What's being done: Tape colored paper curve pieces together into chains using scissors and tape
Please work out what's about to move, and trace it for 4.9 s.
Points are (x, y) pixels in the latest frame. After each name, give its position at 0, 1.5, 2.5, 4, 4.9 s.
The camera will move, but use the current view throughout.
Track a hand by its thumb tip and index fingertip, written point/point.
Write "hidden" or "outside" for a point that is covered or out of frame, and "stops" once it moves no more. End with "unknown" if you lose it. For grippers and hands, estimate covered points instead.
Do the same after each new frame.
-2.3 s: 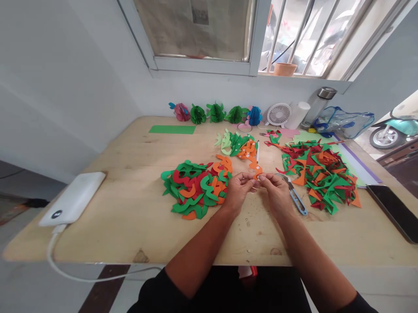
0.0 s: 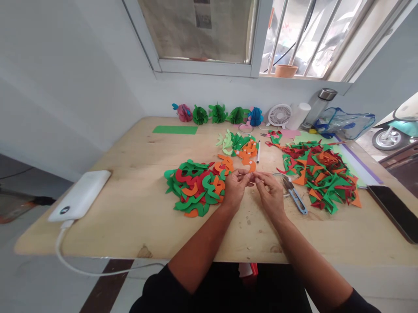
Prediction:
orange paper curve chain: (252, 170) (250, 170) (250, 169) (264, 169) (260, 171)
left hand: (254, 173)/(249, 174) (254, 178)/(254, 179) (256, 180)/(259, 183) (262, 180)/(260, 181) (260, 180)/(260, 182)
right hand: (256, 180)/(251, 174) (261, 179)/(255, 174) (262, 179)/(262, 182) (268, 175)/(267, 178) (260, 179)/(260, 180)

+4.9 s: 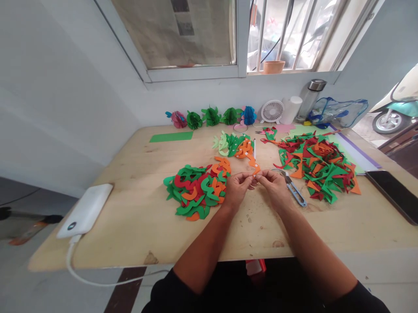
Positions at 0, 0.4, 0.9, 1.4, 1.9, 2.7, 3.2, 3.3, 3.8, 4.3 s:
orange paper curve chain: (255, 168) (255, 168) (256, 167) (257, 167) (255, 167) (258, 166) (256, 167) (255, 167) (244, 167) (243, 167)
left hand: (256, 177)/(256, 179) (256, 176)/(257, 178) (256, 177)/(257, 178) (257, 177)/(257, 178) (253, 175)/(255, 178) (257, 176)/(257, 179) (256, 175)/(255, 179) (255, 175)/(253, 175) (250, 172)/(245, 168) (248, 172)/(247, 170)

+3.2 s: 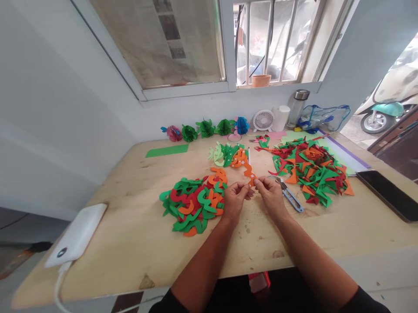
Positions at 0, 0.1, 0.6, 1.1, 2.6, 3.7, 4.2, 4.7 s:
orange paper curve chain: (250, 176) (250, 176) (239, 177) (238, 176) (251, 191) (252, 193) (258, 194) (256, 193)
left hand: (250, 184)/(250, 188) (249, 184)/(248, 184) (245, 181)/(241, 177) (243, 181)/(242, 179) (253, 189)/(250, 190) (255, 190)/(252, 191) (260, 192)/(257, 196) (258, 191)/(255, 193)
right hand: (255, 180)/(253, 186) (255, 180)/(253, 186) (249, 187)/(248, 192) (247, 188)/(247, 191) (284, 174)/(280, 174) (283, 179)/(282, 180) stops

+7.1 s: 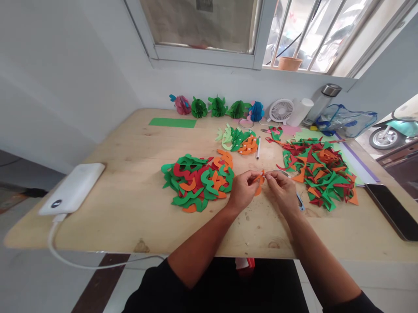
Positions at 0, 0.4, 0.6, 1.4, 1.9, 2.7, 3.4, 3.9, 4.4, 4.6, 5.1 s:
left hand: (263, 180)/(264, 177) (262, 179)/(263, 179) (264, 178)/(263, 179) (263, 178)/(261, 179) (261, 178)/(259, 180) (263, 180)/(260, 182) (270, 181)/(264, 184) (269, 181)/(264, 184) (266, 184)/(260, 185) stops
right hand: (267, 176)/(263, 179) (267, 177)/(263, 179) (267, 177)/(263, 180) (266, 179)/(261, 178) (266, 180)/(260, 177) (268, 180)/(263, 177) (266, 177)/(264, 181) (267, 176)/(266, 181) (294, 171)/(289, 171) (296, 176)/(292, 175) (292, 179)/(289, 179)

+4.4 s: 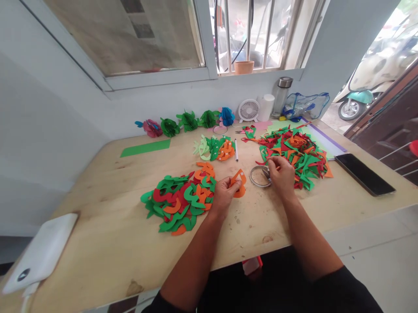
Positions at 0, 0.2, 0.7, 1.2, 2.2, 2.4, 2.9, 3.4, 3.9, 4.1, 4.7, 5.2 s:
orange paper curve chain: (240, 183) (240, 183) (240, 183) (239, 183) (233, 178) (234, 177) (235, 177) (236, 176) (238, 174) (238, 174) stops
left hand: (245, 182)/(241, 185) (244, 183)/(241, 185) (244, 183)/(241, 184) (243, 181)/(240, 186) (236, 176)/(236, 176) (238, 178)/(238, 180) (239, 177)/(240, 176) (239, 177)/(240, 178) (242, 176)/(241, 181) (242, 177)/(240, 182) stops
right hand: (268, 162)/(265, 163) (274, 166)/(271, 166) (272, 169)/(270, 170) (271, 169)/(271, 171) (240, 183)/(239, 186) (242, 180)/(242, 183) (242, 179)/(243, 182) stops

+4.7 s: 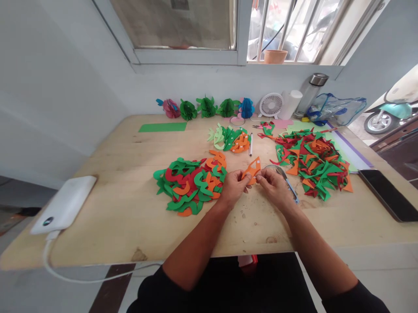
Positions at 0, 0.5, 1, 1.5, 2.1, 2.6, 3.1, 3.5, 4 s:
orange paper curve chain: (252, 170) (254, 172) (254, 173) (254, 172) (253, 171) (252, 172) (258, 171) (256, 176) (257, 178)
right hand: (257, 177)/(257, 181) (258, 177)/(258, 181) (258, 178)/(257, 181) (258, 178)/(257, 181) (258, 178)/(255, 180) (263, 173)/(261, 172) (259, 175)/(263, 182) (258, 177)/(263, 184) (262, 171)/(261, 178)

